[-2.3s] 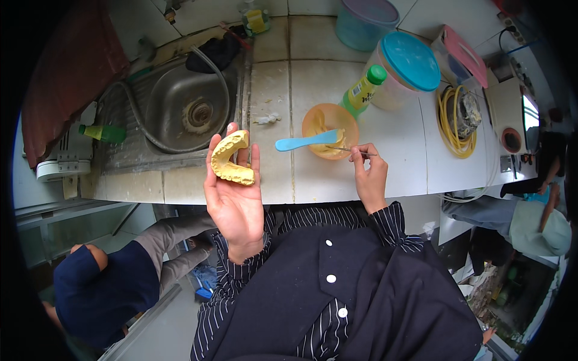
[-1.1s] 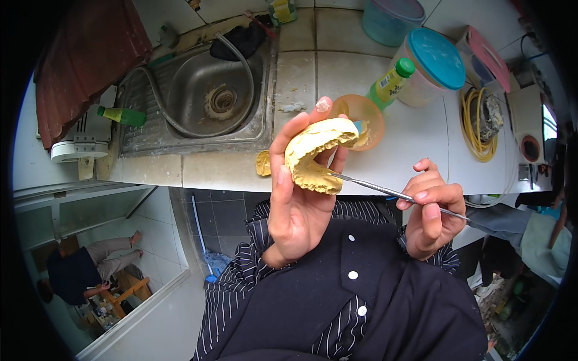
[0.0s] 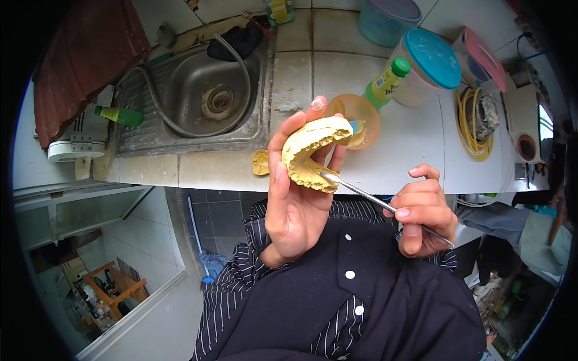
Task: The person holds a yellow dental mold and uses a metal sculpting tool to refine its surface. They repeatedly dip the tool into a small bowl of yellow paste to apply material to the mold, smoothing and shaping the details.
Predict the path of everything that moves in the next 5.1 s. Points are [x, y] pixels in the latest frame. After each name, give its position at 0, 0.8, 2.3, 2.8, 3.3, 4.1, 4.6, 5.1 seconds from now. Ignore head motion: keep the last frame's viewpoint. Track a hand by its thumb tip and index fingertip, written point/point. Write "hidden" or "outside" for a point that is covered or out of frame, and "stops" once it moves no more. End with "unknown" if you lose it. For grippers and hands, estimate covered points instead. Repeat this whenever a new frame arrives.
yellow dental mold: [298, 153] [301, 152] [316, 149] hidden hidden hidden [328, 135] [275, 139]
metal sculpting tool: [387, 207] [391, 204] [394, 212] [403, 203] [409, 199] [414, 190] [414, 181] [396, 137]
left hand: [282, 167]/[294, 106] [285, 164]/[298, 104] [298, 162]/[315, 102] unknown
right hand: [403, 213]/[403, 212] [404, 211]/[405, 212] [406, 218]/[405, 221] [415, 212]/[417, 212] [420, 206]/[418, 205] [425, 199]/[422, 194] [435, 190]/[429, 182] [399, 137]/[400, 140]

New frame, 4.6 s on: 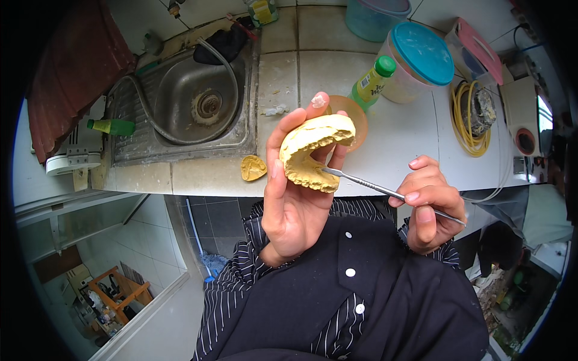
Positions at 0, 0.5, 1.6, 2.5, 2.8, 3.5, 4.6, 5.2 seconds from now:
yellow dental mold: [296, 153] [254, 151] [233, 140] [259, 137] [263, 140] hidden [270, 133] hidden
metal sculpting tool: [396, 195] [384, 140] [359, 152] [343, 188] [350, 199] [360, 192] [367, 186] [368, 185]
left hand: [280, 170]/[294, 103] [242, 158]/[251, 121] [221, 145]/[234, 112] [239, 143]/[256, 96] [243, 146]/[261, 98] unknown
right hand: [420, 203]/[412, 196] [387, 140]/[389, 142] [381, 153]/[369, 153] [356, 207]/[360, 196] [359, 218]/[360, 210] [369, 211]/[374, 203] [383, 208]/[386, 199] [386, 208]/[390, 196]

